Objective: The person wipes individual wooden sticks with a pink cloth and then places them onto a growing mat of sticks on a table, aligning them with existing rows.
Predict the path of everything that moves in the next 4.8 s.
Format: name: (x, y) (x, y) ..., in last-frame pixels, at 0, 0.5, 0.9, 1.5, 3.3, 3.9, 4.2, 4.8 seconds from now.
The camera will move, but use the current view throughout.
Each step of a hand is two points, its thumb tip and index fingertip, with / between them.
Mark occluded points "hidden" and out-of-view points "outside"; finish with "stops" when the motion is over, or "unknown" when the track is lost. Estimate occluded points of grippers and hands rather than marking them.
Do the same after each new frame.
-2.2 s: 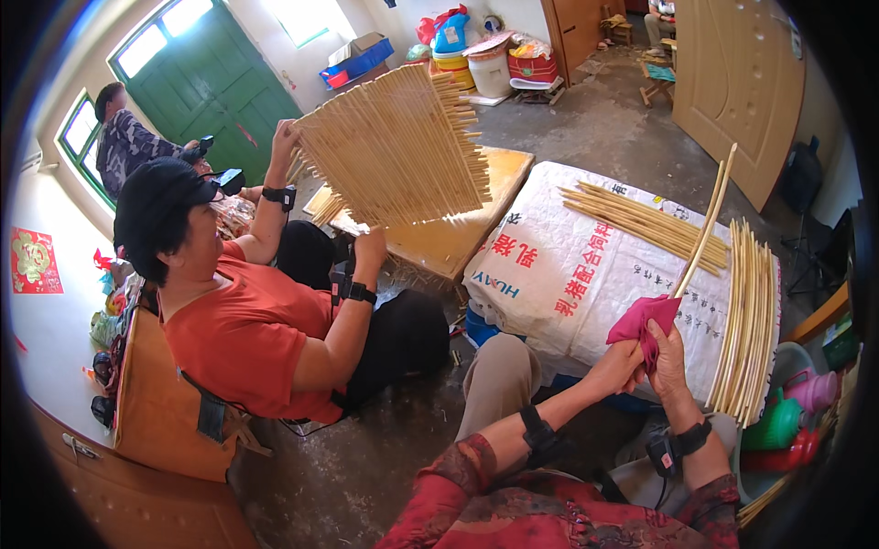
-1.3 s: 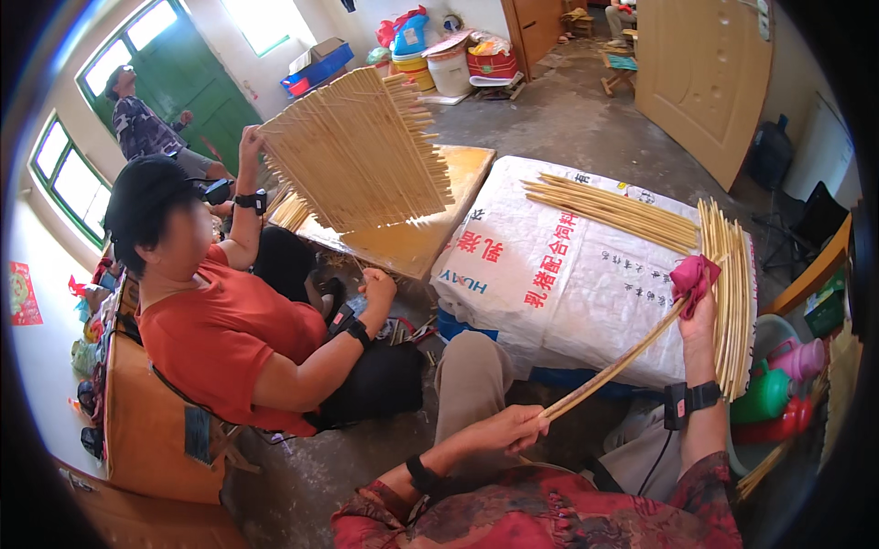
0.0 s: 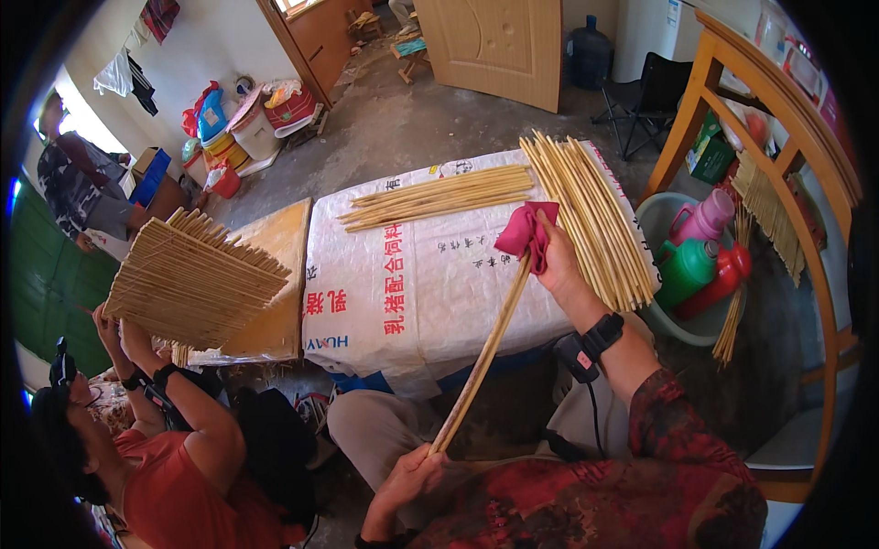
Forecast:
pink cloth: (527, 232) (578, 205) (486, 260) (473, 295) (487, 293) (481, 304) (482, 354) (542, 313)
pair of wooden sticks: (494, 336) (434, 343) (435, 222) (482, 216) (490, 232) (385, 315) (434, 391) (434, 427)
left hand: (439, 456)/(444, 463) (409, 472)/(420, 478) (440, 358)/(449, 364) (484, 321)/(485, 325) (509, 384)/(516, 390) (465, 405)/(462, 388) (450, 400)/(437, 388) (418, 450)/(406, 448)
right hand: (542, 211)/(529, 217) (601, 190)/(581, 184) (527, 229)/(493, 232) (478, 288)/(467, 288) (492, 278)/(483, 270) (488, 322)/(488, 310) (500, 351)/(490, 347) (555, 303)/(549, 299)

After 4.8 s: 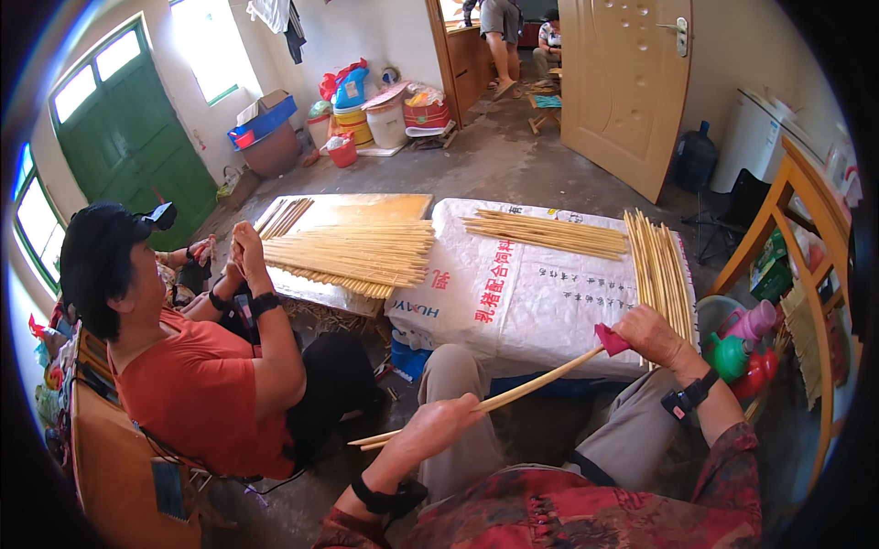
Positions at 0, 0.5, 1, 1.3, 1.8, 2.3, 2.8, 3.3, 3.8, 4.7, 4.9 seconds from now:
pink cloth: (611, 339) (618, 305) (576, 304) (571, 300) (593, 287) (563, 306) (603, 285) (667, 277) (593, 294) (613, 290) (642, 283)
pair of wooden sticks: (501, 399) (527, 328) (562, 305) (573, 308) (576, 290) (582, 279) (590, 312) (558, 362) (591, 271) (595, 324) (582, 349)
left hand: (479, 416)/(467, 412) (505, 369)/(506, 380) (556, 326)/(559, 339) (566, 329)/(570, 344) (556, 337)/(561, 348) (564, 330)/(566, 343) (563, 364)/(564, 376) (489, 420)/(492, 428) (546, 341)/(550, 335) (546, 395)/(547, 405) (506, 416)/(508, 426)
right hand: (623, 334)/(621, 329) (635, 292)/(623, 289) (598, 288)/(584, 296) (585, 286)/(574, 289) (615, 272)/(599, 271) (573, 302)/(562, 303) (611, 272)/(607, 282) (680, 266)/(667, 265) (619, 282)/(599, 279) (625, 280)/(617, 290) (656, 273)/(646, 272)

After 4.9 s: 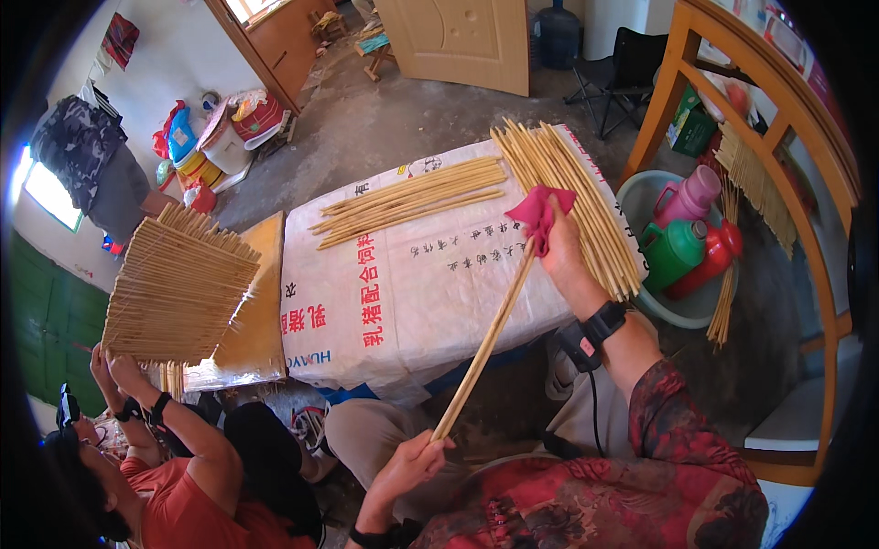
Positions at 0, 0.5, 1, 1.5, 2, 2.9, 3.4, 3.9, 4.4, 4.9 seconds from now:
pink cloth: (540, 214) (488, 254) (468, 307) (532, 208) (504, 257) (506, 316) (613, 248) (605, 255) (606, 228) (485, 280)
pair of wooden sticks: (494, 329) (439, 263) (457, 231) (483, 334) (398, 316) (455, 215) (559, 190) (558, 205) (496, 224) (496, 224)
left hand: (440, 443)/(449, 448) (426, 383)/(440, 381) (480, 333)/(489, 343) (445, 437)/(448, 444) (398, 408)/(411, 415) (497, 334)/(512, 345) (460, 315)/(471, 317) (471, 319)/(479, 321) (477, 314)/(483, 317) (465, 307)/(470, 312)
right hand: (553, 196)/(540, 199) (514, 228)/(493, 232) (466, 295)/(460, 293) (537, 190)/(525, 195) (500, 248)/(497, 244) (490, 302)/(487, 293) (594, 244)/(601, 242) (591, 258)/(600, 254) (595, 221)/(596, 209) (473, 263)/(473, 259)

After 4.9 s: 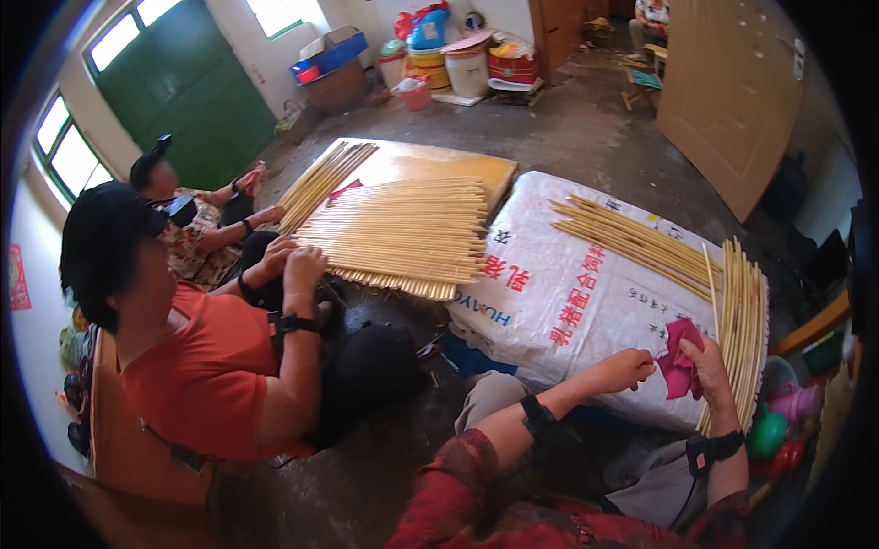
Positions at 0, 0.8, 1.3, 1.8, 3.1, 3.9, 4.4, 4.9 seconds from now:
pink cloth: (680, 358) (660, 364) (655, 370) (650, 372) (644, 372) (643, 374) (641, 371) (665, 358)
left hand: (652, 368)/(646, 372) (649, 379)/(640, 383) (644, 387)/(637, 388) (643, 390)/(635, 387) (638, 395)/(633, 390) unknown
right hand: (685, 340)/(680, 336) (670, 347)/(659, 343) (659, 354)/(650, 351) (654, 357)/(645, 354) (647, 361)/(638, 357) (645, 361)/(636, 359) (641, 362)/(634, 361) (666, 352)/(673, 344)

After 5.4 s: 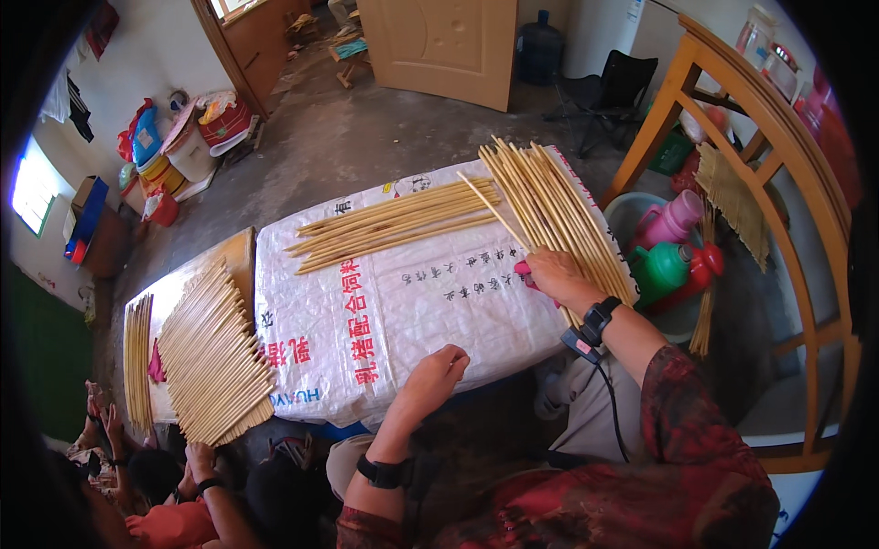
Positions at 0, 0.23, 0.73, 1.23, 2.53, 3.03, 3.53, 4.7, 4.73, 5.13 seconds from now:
pink cloth: (529, 274) (527, 273) (561, 244) (576, 246) (544, 251) (546, 249) (508, 249) (489, 281) (494, 276) (517, 259)
pair of wooden sticks: hidden hidden hidden hidden (400, 239) (400, 239) (397, 241) (370, 323) (367, 331) (422, 346)
left hand: (466, 361)/(462, 361) (468, 363)/(463, 363) (463, 365)/(458, 365) (463, 366)/(457, 366) (457, 368)/(451, 365) (459, 369)/(452, 367) (461, 369)/(452, 367) (414, 328)/(391, 309) (413, 331)/(387, 310) (442, 352)/(428, 347)
right hand: (534, 272)/(535, 271) (529, 262)/(530, 260) (553, 239)/(558, 230) (563, 239)/(570, 230) (542, 233)/(545, 222) (544, 234)/(550, 219) (503, 240)/(500, 227) (485, 259)/(476, 255) (486, 260)/(476, 256) (515, 237)/(504, 234)

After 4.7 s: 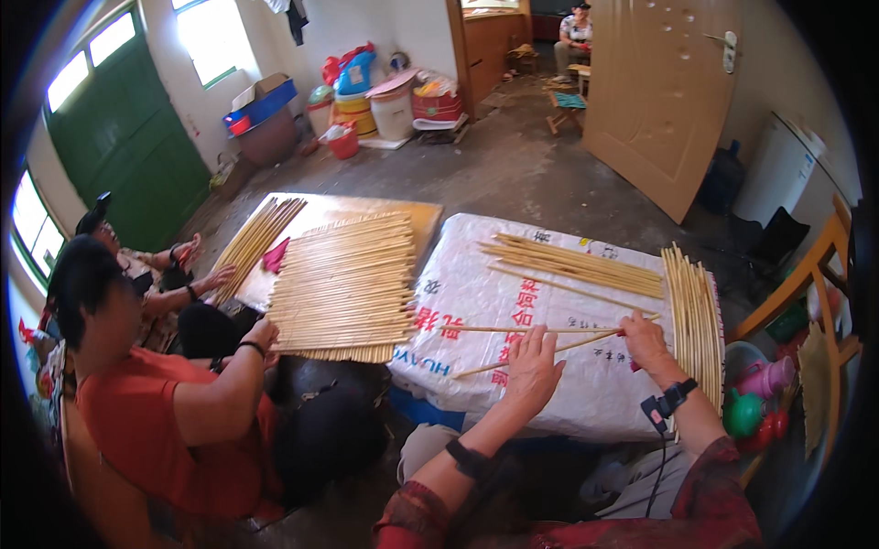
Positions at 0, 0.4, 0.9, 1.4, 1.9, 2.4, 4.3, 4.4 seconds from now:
pink cloth: (632, 354) (665, 345) (655, 336) (618, 351) (574, 364) (587, 354) (603, 351) (604, 355)
pair of wooden sticks: (538, 340) (587, 371) (607, 353) (598, 308) (546, 286) (550, 298) (634, 312) (634, 319)
left hand: (565, 361)/(557, 334) (572, 391)/(562, 382) (566, 389)/(555, 388) (589, 364)/(584, 366) (575, 346)/(577, 334) (568, 349)/(569, 347) (595, 390)/(599, 409) (593, 392)/(597, 411)
right hand: (633, 338)/(627, 331) (671, 327)/(666, 322) (665, 322)/(678, 289) (643, 326)/(630, 323) (606, 351)/(580, 357) (610, 353)/(598, 344) (617, 343)/(606, 344) (617, 344)/(605, 346)

